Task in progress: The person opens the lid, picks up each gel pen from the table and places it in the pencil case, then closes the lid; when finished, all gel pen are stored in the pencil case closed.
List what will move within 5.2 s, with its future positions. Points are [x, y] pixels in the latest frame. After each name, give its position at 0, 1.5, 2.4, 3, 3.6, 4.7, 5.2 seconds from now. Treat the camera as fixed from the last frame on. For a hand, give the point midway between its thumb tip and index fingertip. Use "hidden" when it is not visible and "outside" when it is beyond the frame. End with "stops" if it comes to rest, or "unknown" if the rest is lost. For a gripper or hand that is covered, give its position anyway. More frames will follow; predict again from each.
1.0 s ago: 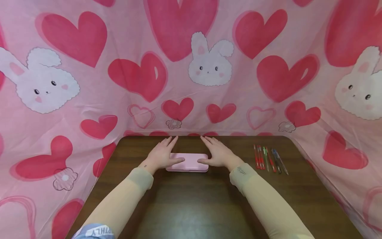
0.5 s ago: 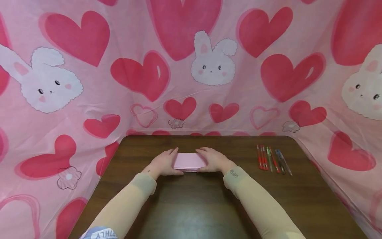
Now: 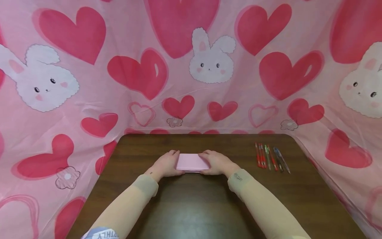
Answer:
pink pencil case: [192, 163] [198, 167] [200, 167] [201, 167] [201, 164] stops
left hand: [181, 163] [189, 168] [189, 167] stops
right hand: [199, 165] [208, 170] [209, 168] [213, 163] [216, 149] [214, 141] [214, 141]

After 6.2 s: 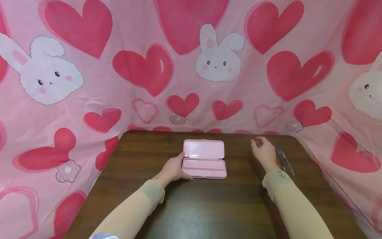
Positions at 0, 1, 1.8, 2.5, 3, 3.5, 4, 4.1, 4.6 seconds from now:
blue gel pen: [287, 162] [287, 162] [282, 155] [264, 144] [239, 140] [215, 146] [202, 156] [201, 157] [199, 161]
right hand: [256, 140] [291, 159] [289, 163] [268, 146] [241, 141] [218, 148] [204, 159] [203, 160] [201, 163]

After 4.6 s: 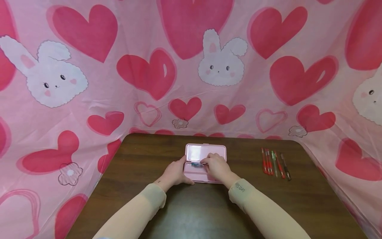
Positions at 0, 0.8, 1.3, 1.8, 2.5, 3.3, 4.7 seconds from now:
black gel pen: [286, 167] [286, 167] [286, 167] [286, 167] [286, 167] [284, 164] [235, 153]
right hand: [203, 167] [204, 166] [212, 162] [249, 156] [288, 164] [289, 172] [240, 158]

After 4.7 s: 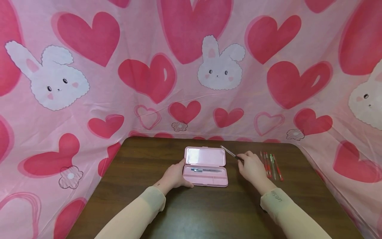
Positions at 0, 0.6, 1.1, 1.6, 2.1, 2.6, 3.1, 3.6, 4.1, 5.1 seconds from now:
black gel pen: [233, 155] [210, 163] [203, 171] stops
red gel pen: [278, 169] [278, 169] [278, 169] [278, 169] [278, 169] [278, 169] [278, 166] [277, 164] [277, 162] [271, 158]
right hand: [239, 160] [217, 167] [209, 173] [210, 175] [217, 167] [243, 159] [268, 160] [279, 166] [280, 173] [276, 165]

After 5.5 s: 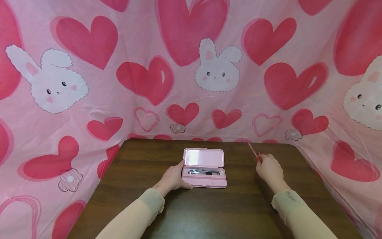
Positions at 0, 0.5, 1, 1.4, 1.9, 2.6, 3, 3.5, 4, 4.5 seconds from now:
red gel pen: [256, 154] [239, 152] [217, 156] [208, 162] [204, 168] [203, 171] [203, 172] [203, 175] stops
right hand: [260, 161] [243, 157] [223, 162] [213, 167] [208, 173] [207, 176] [208, 177] [209, 175] [217, 166] [236, 160]

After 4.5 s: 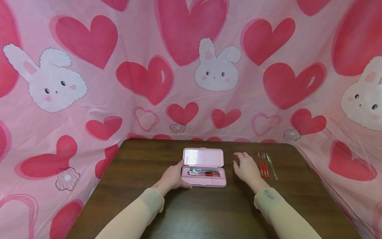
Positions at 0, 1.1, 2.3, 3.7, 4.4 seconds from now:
green gel pen: [272, 167] [272, 167] [269, 159] [238, 148] [218, 155]
right hand: [235, 159] [270, 155] [273, 166] [241, 151] [220, 159]

